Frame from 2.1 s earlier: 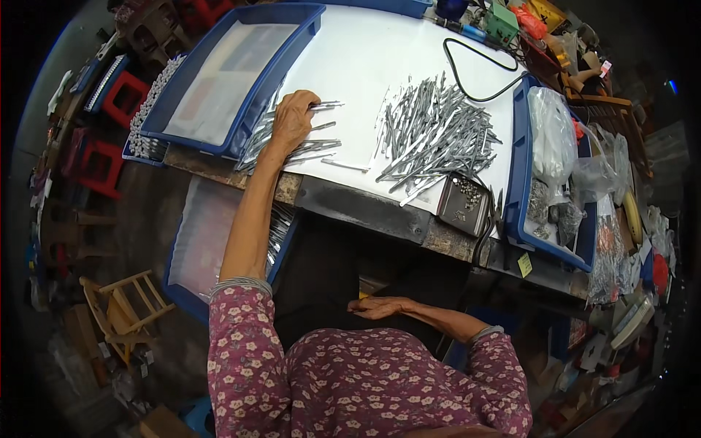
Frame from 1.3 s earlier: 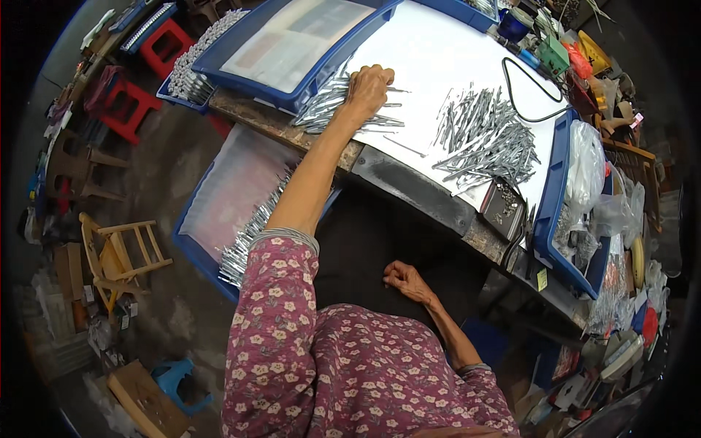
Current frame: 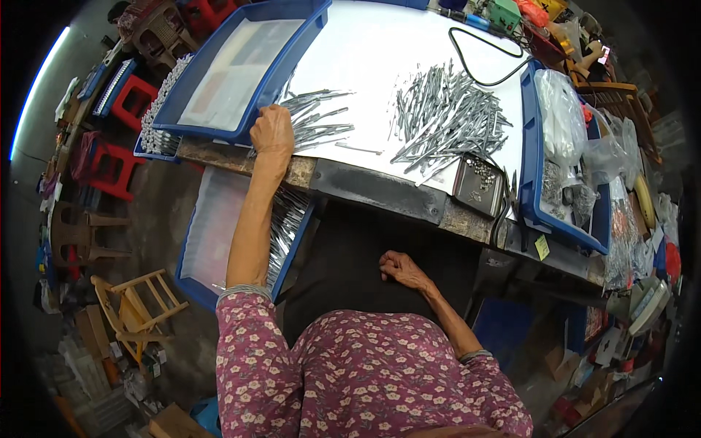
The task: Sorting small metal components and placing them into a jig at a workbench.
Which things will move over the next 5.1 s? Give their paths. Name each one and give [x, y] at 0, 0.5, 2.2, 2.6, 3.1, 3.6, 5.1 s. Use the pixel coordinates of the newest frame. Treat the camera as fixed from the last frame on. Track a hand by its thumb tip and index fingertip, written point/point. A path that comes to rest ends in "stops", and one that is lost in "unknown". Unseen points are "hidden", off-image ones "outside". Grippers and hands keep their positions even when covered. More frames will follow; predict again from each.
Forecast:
thin silver metal strip: hidden hidden [405, 185] [411, 191] [427, 199] [428, 199] [480, 172]
left hand: [276, 115]/[271, 113] [281, 117]/[278, 113] [399, 188]/[399, 187] [406, 196]/[407, 195] [422, 205]/[423, 202] [421, 206]/[422, 204] [482, 181]/[481, 171]
right hand: [383, 268]/[382, 267] [384, 270]/[383, 268] [486, 191]/[489, 186] [487, 187]/[490, 185] [488, 185]/[492, 184] [486, 184]/[491, 183] [487, 193]/[488, 192]

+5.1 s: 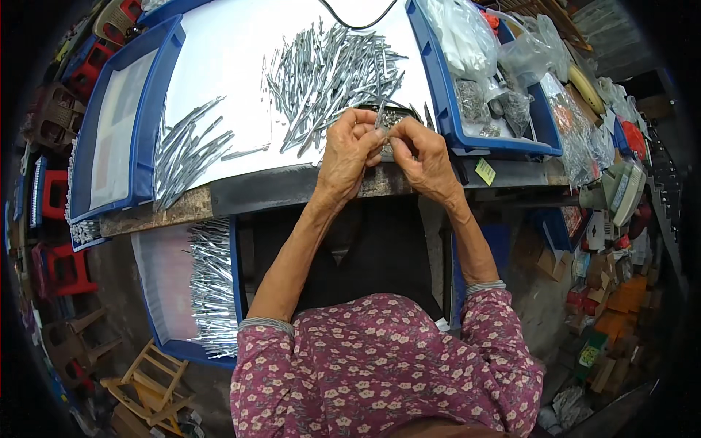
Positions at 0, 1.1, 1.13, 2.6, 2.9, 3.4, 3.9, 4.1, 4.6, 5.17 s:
thin silver metal strip: [379, 120] [385, 128] [384, 128] [366, 136] [354, 140] [350, 143] [351, 147] [348, 148] [347, 149] [342, 144]
left hand: [384, 131]/[381, 119] [383, 140]/[382, 134] [383, 140]/[382, 135] [365, 146]/[365, 143] [350, 148]/[352, 147] [345, 155]/[349, 152] [345, 159]/[348, 154] [344, 161]/[346, 155] [342, 161]/[344, 155] [341, 152]/[341, 145]
right hand: [396, 140]/[396, 139] [392, 136]/[392, 140] [392, 136]/[392, 140] [387, 136]/[379, 136] [387, 117]/[377, 110] [391, 118]/[378, 105] [382, 121]/[374, 111] [386, 119]/[379, 112] [377, 120]/[376, 116] [384, 114]/[387, 113]

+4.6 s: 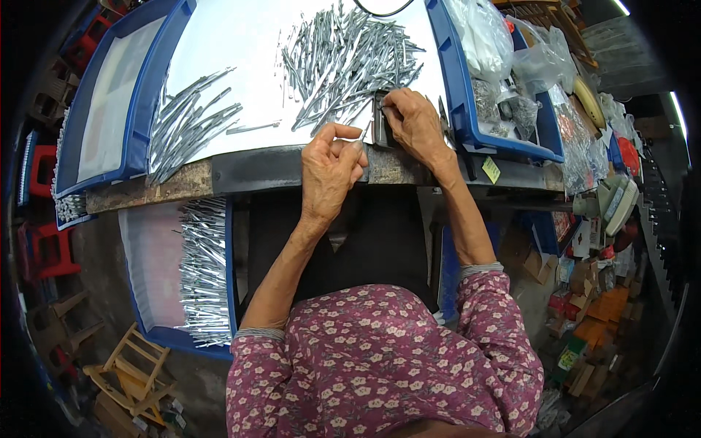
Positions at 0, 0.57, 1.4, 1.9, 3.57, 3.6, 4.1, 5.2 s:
thin silver metal strip: [364, 132] [360, 128] [375, 116] [375, 117] [386, 101] [383, 100] [383, 101] hidden
left hand: [358, 144]/[360, 138] [359, 135]/[359, 129] [370, 127]/[370, 121] [366, 128]/[368, 122] [378, 111]/[382, 109] [377, 112]/[381, 109] [375, 109]/[378, 111] [243, 80]/[250, 70]
right hand: [391, 108]/[391, 104] [399, 103]/[403, 103] [381, 126]/[384, 119] [382, 128]/[387, 116] [399, 99]/[391, 91] [395, 101]/[394, 91] [391, 93]/[396, 77] [401, 127]/[401, 108]

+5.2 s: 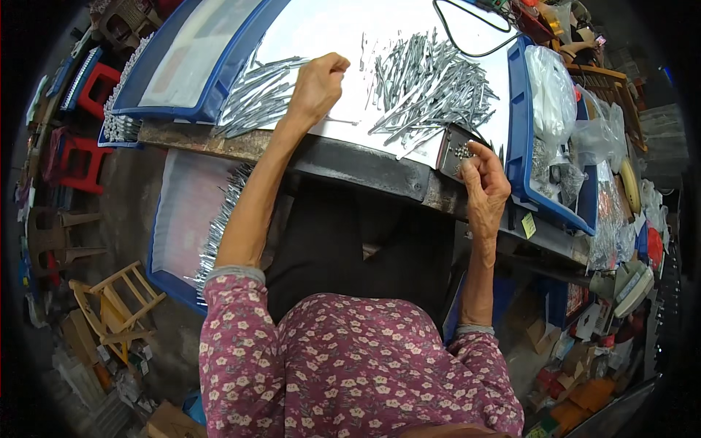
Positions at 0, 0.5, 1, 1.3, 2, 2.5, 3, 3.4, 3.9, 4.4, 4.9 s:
thin silver metal strip: hidden hidden hidden hidden [349, 103] [357, 156] [372, 149] [385, 143] [394, 138] [399, 136] [413, 133]
left hand: [337, 73]/[344, 66] [331, 120]/[332, 115] [310, 92]/[309, 89] [294, 83]/[294, 82] [334, 106]/[333, 107] [349, 149]/[359, 138] [376, 146]/[397, 130] [385, 156]/[392, 138] [393, 150]/[394, 138] [390, 153]/[392, 143] [412, 144]/[413, 139]
right hand: [466, 162]/[470, 146] [457, 167]/[461, 150] [455, 168]/[458, 152] [458, 169]/[462, 153] [484, 163]/[482, 158] [470, 148]/[471, 143] [470, 147]/[472, 143] [466, 144]/[471, 143] [468, 146]/[471, 141] [467, 146]/[468, 141] [467, 150]/[471, 147]

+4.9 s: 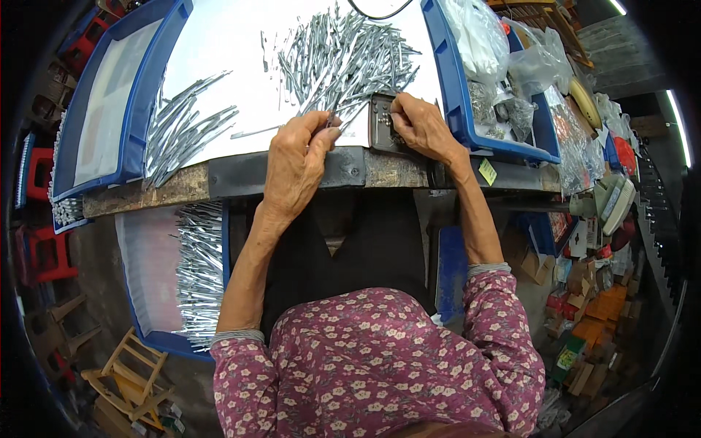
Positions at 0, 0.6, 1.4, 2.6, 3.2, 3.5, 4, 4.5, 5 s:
thin silver metal strip: [330, 119] [394, 99] [394, 102] [399, 110] [396, 113] [396, 115] stops
left hand: [331, 131]/[332, 126] [393, 110]/[390, 120] [398, 111]/[399, 120] [392, 118]/[397, 128] [391, 125]/[389, 130] [390, 127]/[388, 133] [391, 130]/[387, 136] [388, 130]/[385, 137] [387, 127]/[382, 130]
right hand: [397, 115]/[401, 111] [407, 119]/[409, 117] [411, 118]/[411, 119] [408, 118]/[406, 121] [404, 121]/[400, 125] [404, 124]/[400, 126] stops

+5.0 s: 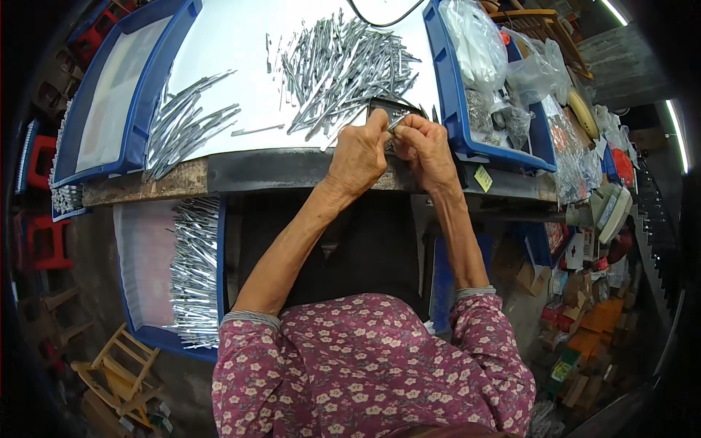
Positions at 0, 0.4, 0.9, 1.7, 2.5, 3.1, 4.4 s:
thin silver metal strip: [395, 123] [389, 119] [390, 120] [390, 121] [384, 125] [374, 128] [364, 125]
left hand: [385, 131]/[380, 133] [381, 128]/[379, 135] [381, 128]/[376, 131] [381, 128]/[382, 143] [377, 131]/[377, 141] [365, 142]/[364, 132] [355, 138]/[359, 134]
right hand: [398, 128]/[396, 135] [393, 126]/[390, 131] [393, 126]/[391, 131] [404, 106]/[393, 115] [393, 103]/[398, 124] [405, 120]/[403, 117] [395, 121]/[397, 117]

